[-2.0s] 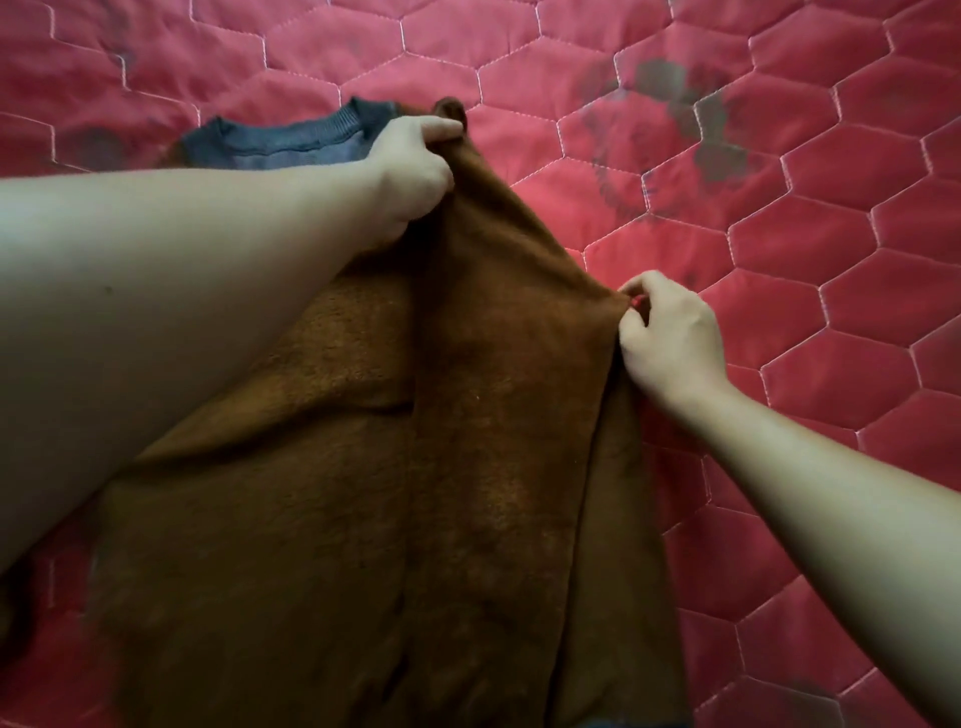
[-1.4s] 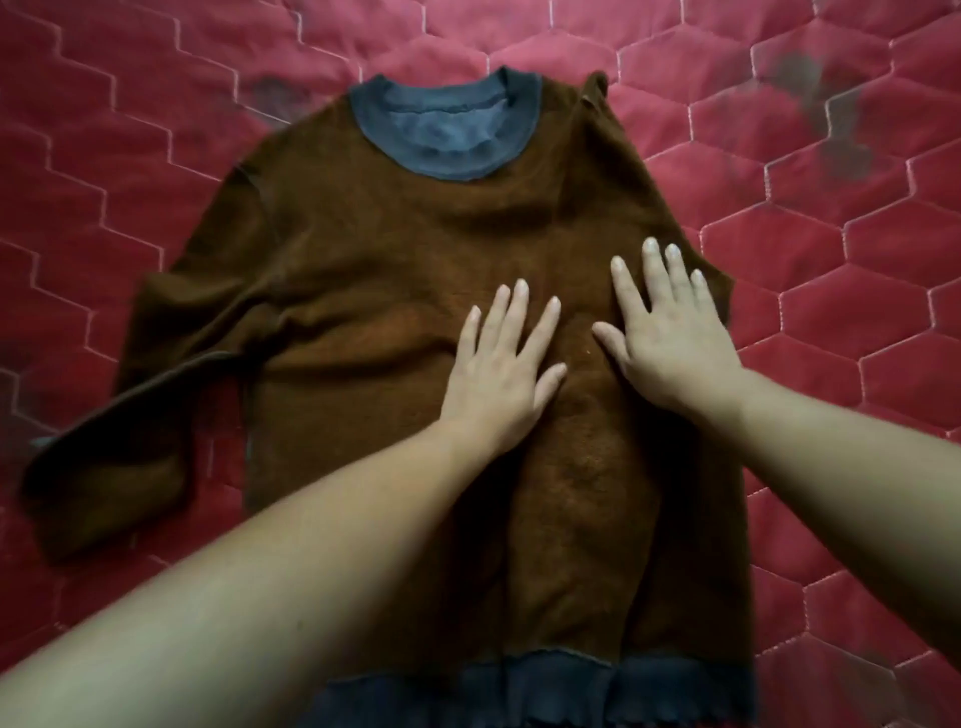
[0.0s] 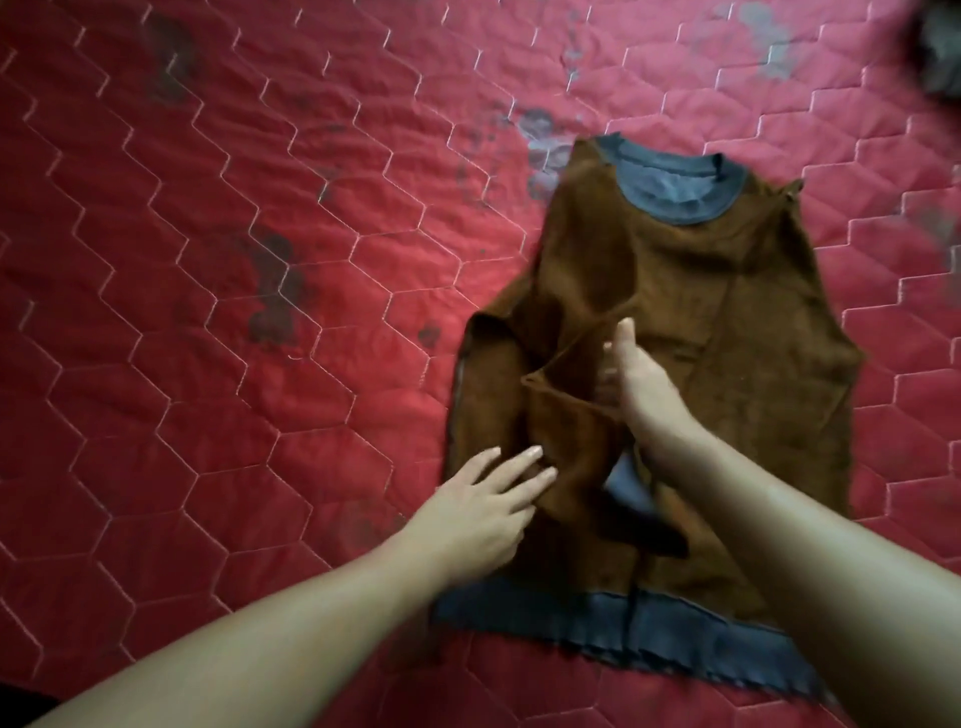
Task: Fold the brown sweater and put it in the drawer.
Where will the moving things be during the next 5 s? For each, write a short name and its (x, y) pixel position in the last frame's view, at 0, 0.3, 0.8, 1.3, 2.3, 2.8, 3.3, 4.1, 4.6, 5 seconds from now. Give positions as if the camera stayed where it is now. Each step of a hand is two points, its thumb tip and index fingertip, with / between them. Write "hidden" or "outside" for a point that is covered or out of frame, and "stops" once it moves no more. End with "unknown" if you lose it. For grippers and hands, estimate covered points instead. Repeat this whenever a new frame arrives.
brown sweater with blue-gray trim: (661, 398) (657, 402) (658, 395) (641, 392) (625, 368) (642, 374) (642, 374) (642, 374) (644, 376) (651, 362)
left hand: (518, 531)/(525, 511) (514, 489)/(527, 474) (538, 365)/(521, 357) (532, 303)/(521, 305) (473, 293)/(469, 266) (540, 343)/(543, 299) (605, 636)/(615, 549) (564, 669)/(596, 582) (558, 597)/(557, 596) (568, 499)/(580, 494)
right hand: (628, 305)/(593, 347) (576, 471)/(579, 482) (602, 536)/(627, 554) (618, 242)/(629, 241) (527, 209)/(530, 170) (554, 412)/(569, 362) (679, 594)/(689, 531) (642, 682)/(634, 582) (696, 636)/(685, 630) (758, 559)/(744, 532)

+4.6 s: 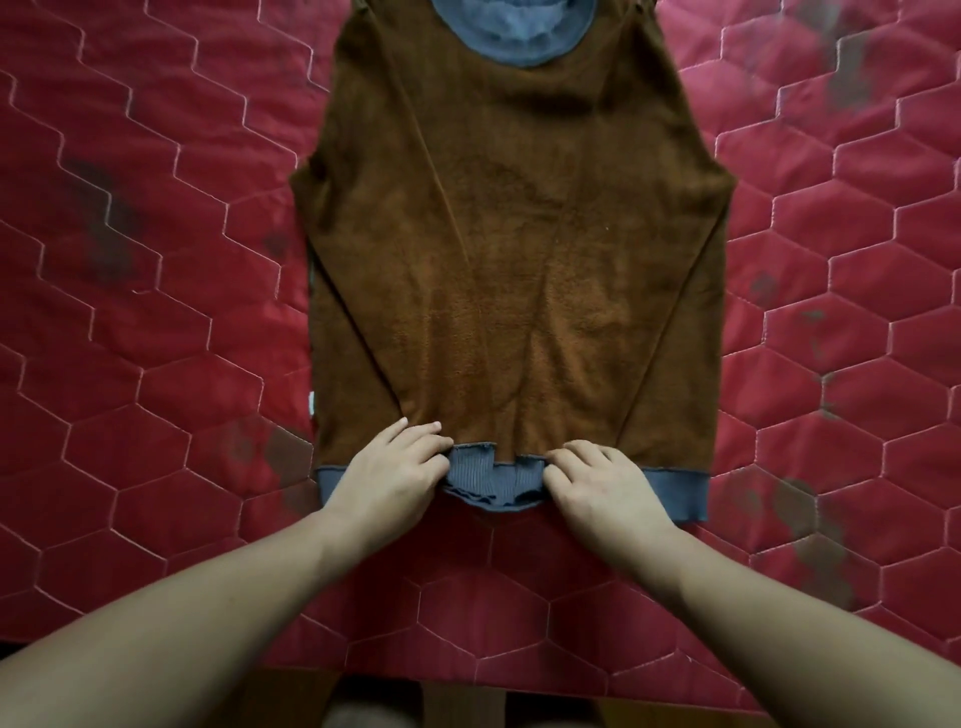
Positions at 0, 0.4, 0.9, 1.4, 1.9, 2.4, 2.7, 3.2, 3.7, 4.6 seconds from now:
brown sweater with blue-gray trim: (514, 248) (516, 229) (519, 139) (519, 135) (491, 348) (499, 360) (496, 356) (492, 351) (495, 308) (486, 276)
left hand: (429, 472)/(436, 473) (415, 376)/(425, 369) (414, 19)/outside (387, 234)/(416, 203) (401, 487)/(400, 440) (438, 279)/(427, 226) (427, 271)/(419, 251) (429, 264)/(424, 245) (423, 197)/(414, 187) (448, 273)/(451, 217)
right hand: (570, 485)/(562, 482) (608, 400)/(594, 377) outside (603, 233)/(592, 208) (579, 478)/(567, 441) (573, 268)/(581, 239) (569, 287)/(560, 242) (557, 271)/(554, 254) (561, 201)/(562, 190) (510, 272)/(510, 219)

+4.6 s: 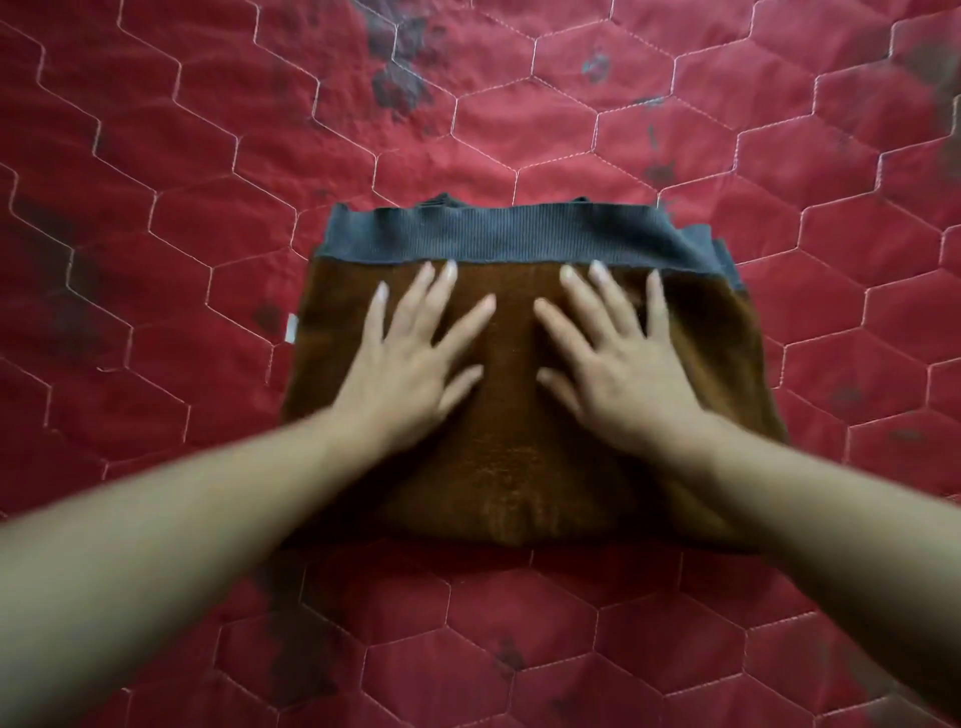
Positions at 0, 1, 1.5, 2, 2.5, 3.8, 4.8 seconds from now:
brown sweater with blue-gray trim: (518, 372) (523, 380) (510, 372) (514, 374) (514, 374) (640, 385) (631, 373)
left hand: (473, 370)/(479, 302) (327, 254)/(324, 250) (362, 296)/(336, 226) (442, 425)/(440, 359) (385, 495)/(388, 428) (652, 459)/(635, 334) (610, 367)/(606, 295)
right hand: (548, 371)/(550, 304) (709, 268)/(722, 279) (635, 265)/(667, 209) (541, 410)/(560, 332) (629, 472)/(647, 398) (678, 354)/(606, 406) (644, 344)/(657, 279)

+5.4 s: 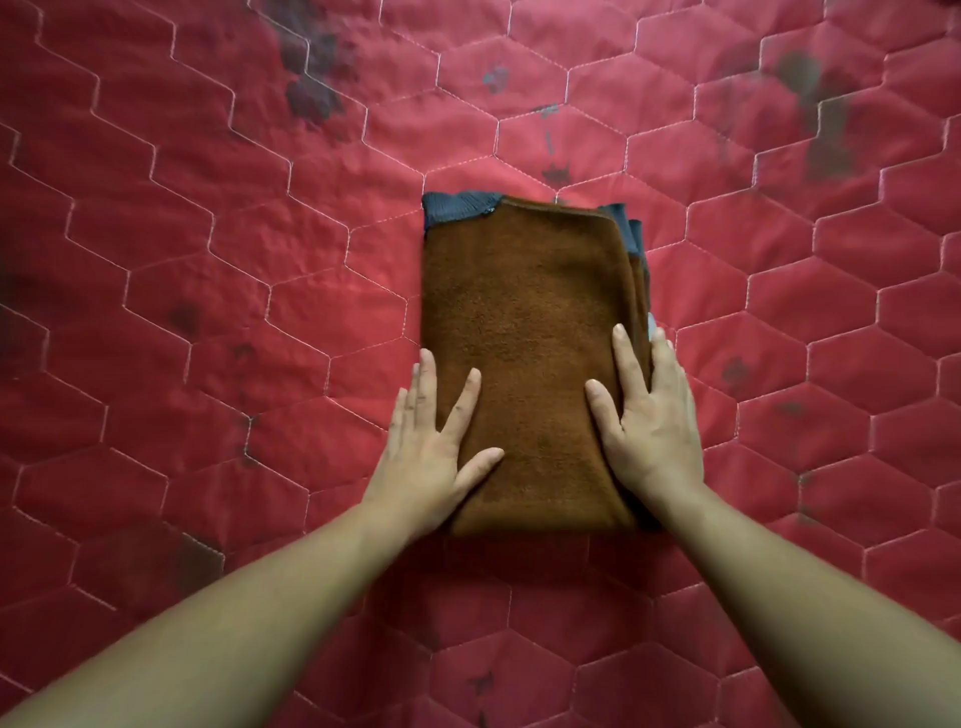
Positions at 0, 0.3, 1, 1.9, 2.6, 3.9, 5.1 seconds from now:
brown sweater with blue-gray trim: (533, 360) (539, 381) (517, 429) (482, 576) hidden hidden hidden
left hand: (499, 446)/(474, 367) (470, 449)/(452, 382) (455, 558)/(466, 484) (363, 489)/(366, 430) unknown
right hand: (595, 382)/(623, 328) (591, 408)/(638, 359) (525, 539)/(549, 469) (608, 551)/(588, 506) unknown

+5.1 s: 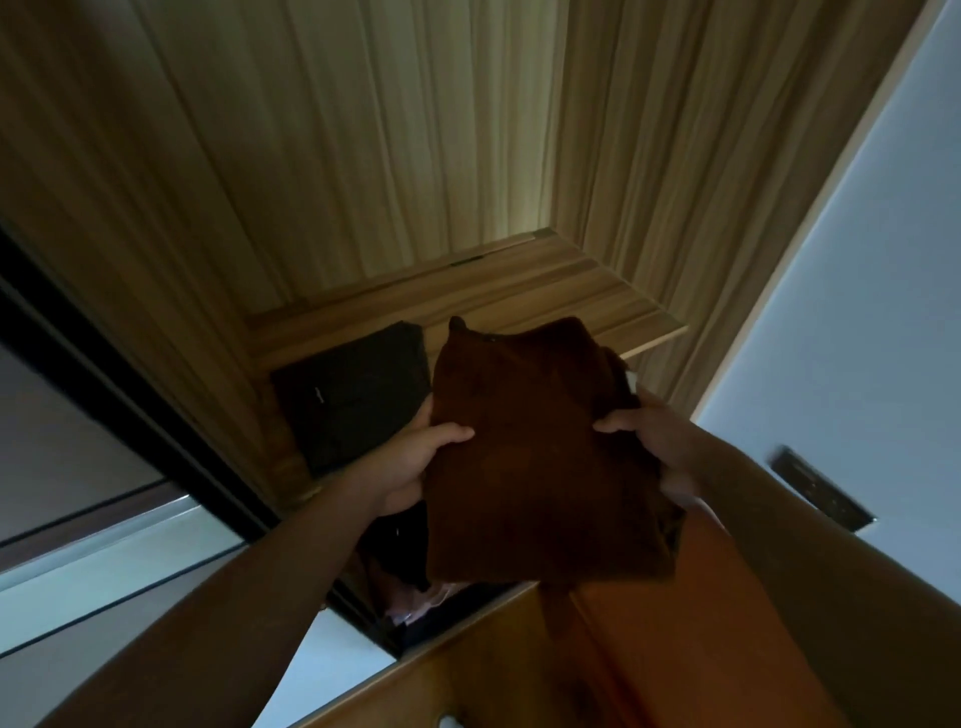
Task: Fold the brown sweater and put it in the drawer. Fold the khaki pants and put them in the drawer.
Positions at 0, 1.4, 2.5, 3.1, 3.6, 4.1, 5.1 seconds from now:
brown sweater with blue-gray trim: (541, 450) (475, 350) (476, 353) (476, 353) (476, 353) (476, 353) hidden
left hand: (487, 432)/(458, 383) (489, 355)/(468, 331) (476, 331)/(447, 323) (488, 352)/(462, 339) (433, 428)/(432, 414) outside unknown
right hand: (589, 426)/(588, 387) (517, 323)/(519, 307) (480, 324)/(486, 305) (523, 338)/(524, 320) (456, 387)/(450, 385) outside/(261, 718) unknown

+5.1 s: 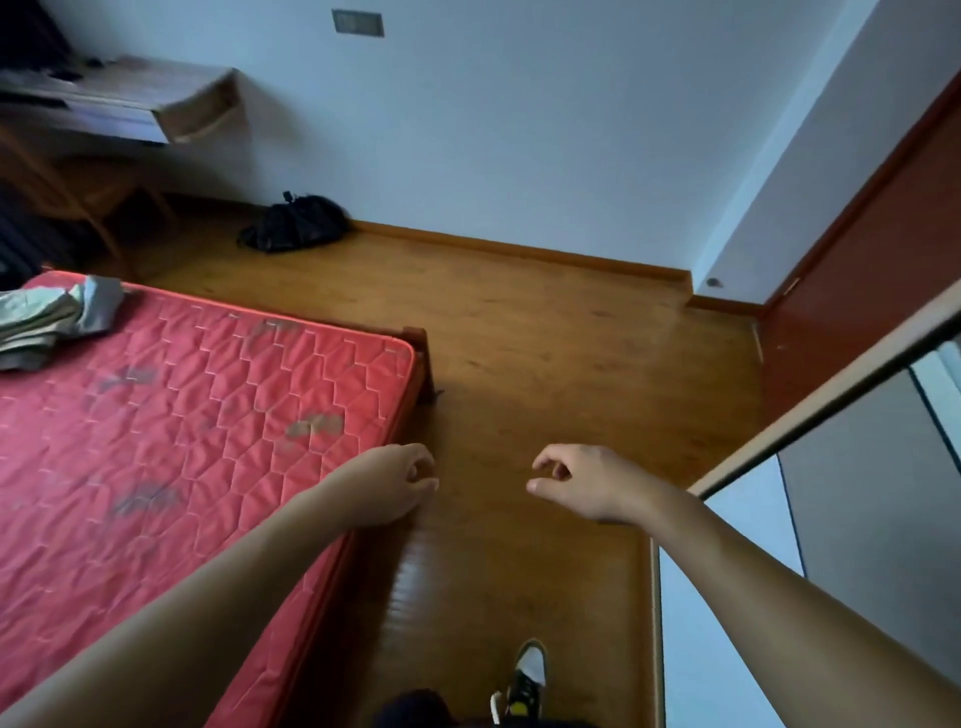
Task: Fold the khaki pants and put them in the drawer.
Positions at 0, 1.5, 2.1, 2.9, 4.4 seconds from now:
left hand: (438, 480)/(433, 461) (425, 133)/(415, 139) (324, 113)/(315, 122) (190, 96)/(182, 109) (53, 257)/(50, 274)
right hand: (524, 479)/(533, 466) (457, 107)/(457, 114) (343, 78)/(341, 87) (189, 72)/(184, 82) (50, 245)/(41, 260)

